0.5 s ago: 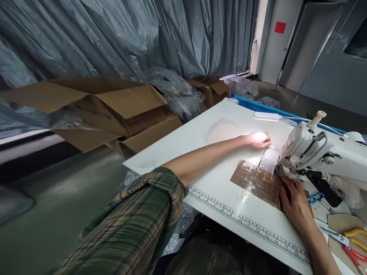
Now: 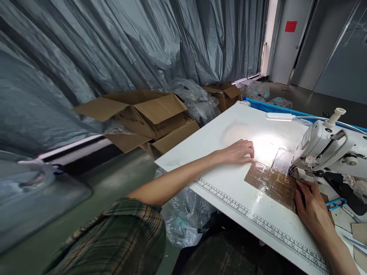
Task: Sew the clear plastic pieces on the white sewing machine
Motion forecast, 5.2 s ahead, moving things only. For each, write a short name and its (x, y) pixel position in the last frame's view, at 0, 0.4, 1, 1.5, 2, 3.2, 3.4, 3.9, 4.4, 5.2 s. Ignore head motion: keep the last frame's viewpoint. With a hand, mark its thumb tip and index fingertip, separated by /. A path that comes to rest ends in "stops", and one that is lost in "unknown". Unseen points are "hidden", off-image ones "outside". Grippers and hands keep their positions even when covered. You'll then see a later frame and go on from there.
clear plastic piece: (252, 163) (269, 184) (272, 183) (273, 189) (271, 181) (276, 191) (281, 192) stops
left hand: (255, 161)/(250, 160) (270, 177)/(267, 175) (272, 173)/(269, 173) (281, 170)/(280, 172) (288, 154)/(289, 156) (283, 188)/(284, 187) (281, 188)/(276, 189) (283, 185)/(280, 188) (281, 186)/(277, 188) (279, 190)/(276, 190)
right hand: (296, 189)/(293, 180) (297, 189)/(293, 179) (289, 192)/(284, 187) (285, 192)/(280, 183) (293, 184)/(288, 188) (289, 190)/(283, 188) (295, 184)/(291, 186) (292, 189)/(283, 181) (292, 189)/(282, 181) (295, 193)/(283, 184)

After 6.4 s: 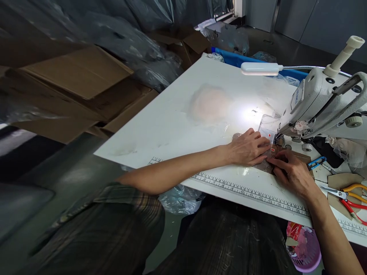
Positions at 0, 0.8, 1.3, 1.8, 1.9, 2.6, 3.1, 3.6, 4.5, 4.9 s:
clear plastic piece: (265, 160) (267, 148) (267, 148) (268, 146) (268, 149) (269, 153) (270, 151) (270, 143) (268, 137) (270, 136)
left hand: (267, 156)/(268, 149) (269, 146)/(272, 140) (270, 147)/(272, 142) (269, 143)/(268, 141) (267, 146)/(266, 147) (266, 153)/(264, 156) (265, 154)/(265, 158) (265, 153)/(264, 158) (265, 154)/(265, 154) (266, 154)/(267, 149)
right hand: (276, 166)/(265, 160) (276, 159)/(269, 152) (276, 159)/(270, 152) (276, 157)/(270, 151) (276, 157)/(270, 150) (277, 157)/(270, 150) (278, 158)/(270, 151) (283, 153)/(275, 145) (277, 155)/(272, 146) (277, 155)/(273, 146)

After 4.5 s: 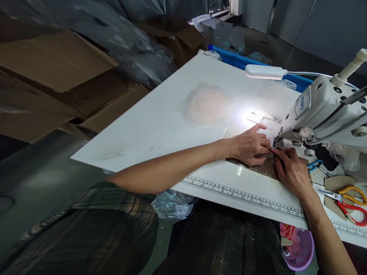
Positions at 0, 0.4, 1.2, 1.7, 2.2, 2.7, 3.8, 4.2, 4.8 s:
clear plastic piece: (268, 141) (269, 139) (269, 133) (267, 130) (264, 127) (263, 125) (265, 121) hidden hidden
left hand: (265, 158)/(265, 157) (266, 157)/(266, 153) (268, 157)/(268, 146) (269, 153)/(273, 141) (266, 148)/(269, 134) (267, 145)/(265, 134) (259, 116)/(262, 118) unknown
right hand: (277, 158)/(271, 149) (276, 158)/(272, 149) (291, 143)/(281, 151) (288, 160)/(284, 155) (287, 162)/(283, 156) (287, 162)/(282, 157) (286, 164)/(280, 158) (286, 164)/(279, 157) (284, 168)/(280, 157)

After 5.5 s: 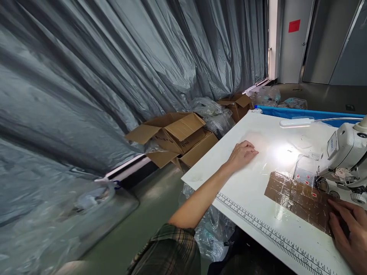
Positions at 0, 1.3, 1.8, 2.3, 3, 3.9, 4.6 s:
clear plastic piece: (256, 151) (276, 177) (283, 186) (295, 195) (293, 197) (300, 196) (305, 201)
left hand: (256, 152)/(256, 155) (267, 159)/(263, 163) (261, 153)/(257, 146) (282, 180)/(283, 175) (286, 183)/(285, 184) (312, 163)/(314, 165) (310, 197)/(306, 198)
right hand: (331, 213)/(326, 198) (303, 226)/(301, 221) (284, 221)/(278, 205) (314, 235)/(300, 225) (305, 217)/(294, 205) (329, 196)/(320, 188) (327, 198)/(316, 190)

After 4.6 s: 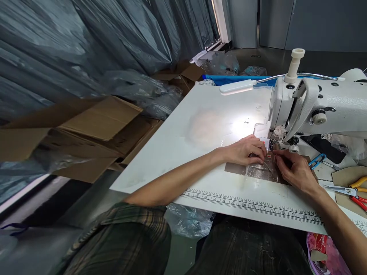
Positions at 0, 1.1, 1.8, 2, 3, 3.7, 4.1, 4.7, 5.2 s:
clear plastic piece: (261, 166) (253, 155) (260, 166) (260, 167) (264, 166) stops
right hand: (277, 158)/(270, 154) (269, 158)/(266, 154) (278, 159)/(268, 155) (275, 175)/(263, 166) (277, 163)/(267, 154) (278, 166)/(266, 157) (276, 170)/(264, 163) stops

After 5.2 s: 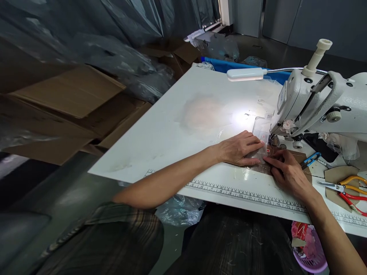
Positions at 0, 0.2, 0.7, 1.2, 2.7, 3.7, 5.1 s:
clear plastic piece: (261, 158) (261, 158) (262, 157) (261, 151) (263, 153) (264, 152) (263, 139)
left hand: (260, 163)/(264, 148) (261, 165)/(265, 147) (265, 155)/(264, 148) (265, 150)/(267, 143) (261, 151)/(264, 152) (259, 158)/(263, 155) (259, 157)/(262, 151)
right hand: (273, 165)/(261, 158) (273, 165)/(262, 158) (273, 164)/(262, 157) (273, 161)/(264, 153) (275, 159)/(265, 152) (275, 159)/(265, 153) (273, 156)/(267, 147)

